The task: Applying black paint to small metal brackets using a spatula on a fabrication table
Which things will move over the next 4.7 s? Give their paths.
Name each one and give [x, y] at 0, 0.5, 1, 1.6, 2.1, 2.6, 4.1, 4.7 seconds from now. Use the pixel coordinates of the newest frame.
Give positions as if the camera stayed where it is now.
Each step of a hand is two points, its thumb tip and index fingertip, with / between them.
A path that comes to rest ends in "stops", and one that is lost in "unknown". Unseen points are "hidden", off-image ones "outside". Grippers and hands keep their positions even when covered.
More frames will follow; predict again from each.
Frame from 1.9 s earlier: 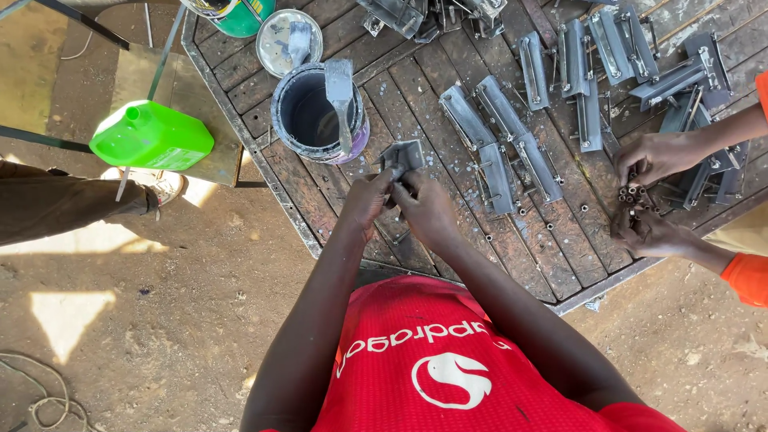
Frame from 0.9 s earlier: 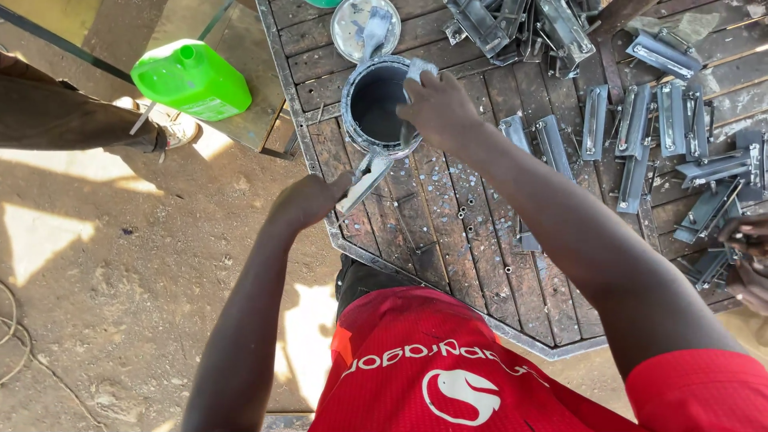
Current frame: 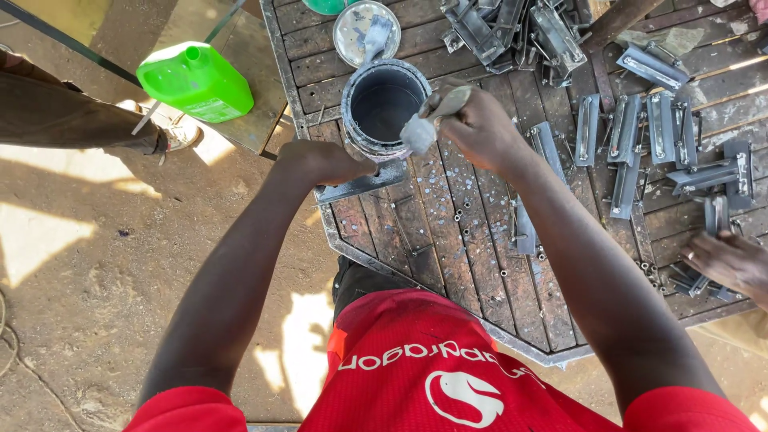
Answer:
paint-covered brush: [434, 118] [508, 98] [480, 166] [457, 175] [474, 166] [466, 131] [402, 81] [444, 145]
grey metal angle bracket with bolts: [362, 181] [375, 154] [372, 163] [362, 162] [359, 166] [349, 172] [308, 189] [326, 185]
left hand: [378, 151]/[340, 182] [355, 136]/[348, 176] [351, 141]/[368, 171] [344, 164]/[357, 157] [341, 160]/[355, 154] [334, 175]/[349, 170] [295, 184]/[286, 206] [310, 181]/[330, 182]
right hand: [441, 117]/[428, 108] [529, 94]/[519, 102] [505, 172]/[491, 171] [481, 179]/[469, 173] [495, 171]/[492, 166] [470, 138]/[468, 130] [407, 83]/[410, 80] [467, 146]/[466, 148]

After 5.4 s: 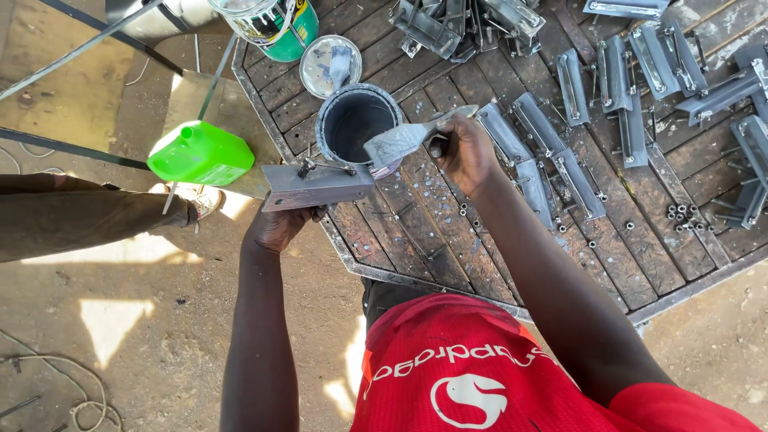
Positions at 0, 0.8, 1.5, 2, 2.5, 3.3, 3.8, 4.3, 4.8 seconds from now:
paint-covered brush: [418, 136] [438, 144] [424, 129] [408, 137] [421, 110] [377, 110] stops
grey metal angle bracket with bolts: [317, 186] [331, 183] [371, 238] [388, 236] [386, 228] [365, 232] [365, 235] [349, 224] [346, 214]
left hand: [290, 183]/[313, 178] [322, 182]/[332, 183] [365, 263]/[364, 214] [368, 260]/[395, 204] [366, 257]/[396, 198] [352, 234]/[330, 209] [349, 239]/[349, 247] [330, 223]/[354, 243] [325, 214]/[354, 232]
right hand: [441, 128]/[447, 128] [459, 137]/[468, 131] [434, 116]/[431, 122] [403, 116]/[409, 124] [420, 92]/[430, 98] [397, 129]/[374, 125] [391, 135]/[385, 133] [407, 231]/[419, 235] [422, 217]/[418, 212]

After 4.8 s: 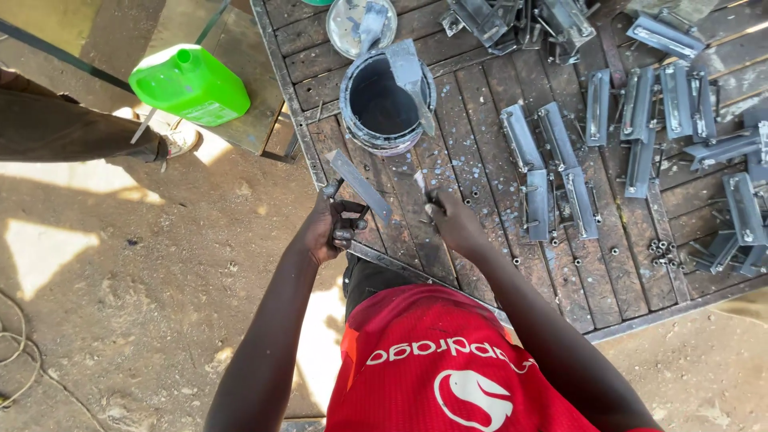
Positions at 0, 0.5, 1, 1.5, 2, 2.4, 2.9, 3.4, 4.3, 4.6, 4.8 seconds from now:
grey metal angle bracket with bolts: [359, 186] [389, 182] [396, 183] [400, 188] [413, 206] [419, 208] [436, 217] [496, 216] [624, 184] stops
thin flat metal strip: [422, 188] [434, 177] [426, 181] [418, 190] [422, 211] [422, 205] [436, 215] [499, 208] [631, 185] stops
left hand: [338, 182]/[362, 207] [368, 176]/[386, 205] [373, 177]/[392, 206] [375, 179]/[395, 209] [389, 187]/[410, 220] [394, 191]/[415, 224] [414, 198]/[429, 236] [448, 194]/[450, 224] [420, 196]/[424, 209] [430, 194]/[433, 204] [428, 191]/[431, 201]
right hand: [434, 205]/[429, 199] [438, 193]/[429, 192] [434, 201]/[431, 199] [426, 206]/[423, 196] [423, 212]/[435, 200] [420, 209]/[430, 186] [439, 229]/[447, 209] [499, 223]/[512, 212] [616, 199]/[638, 196] [621, 199]/[636, 193] [630, 193]/[639, 189]

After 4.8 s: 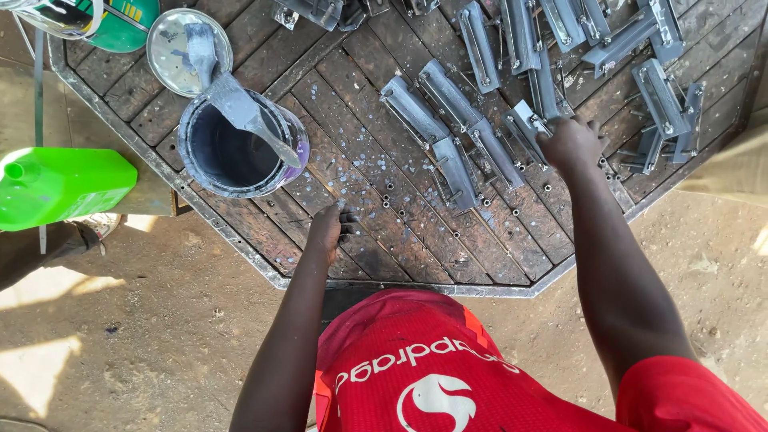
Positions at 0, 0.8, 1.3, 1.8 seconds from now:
pale metal angle bracket with bolts: hidden outside [351, 171] [320, 237]
thin flat metal strip: hidden outside [366, 165] [352, 210]
left hand: [341, 204]/[350, 210] [339, 186]/[347, 198] [337, 167]/[350, 163] [325, 226]/[316, 211]
right hand: [537, 134]/[547, 125] outside [386, 187]/[382, 175] [356, 237]/[352, 225]

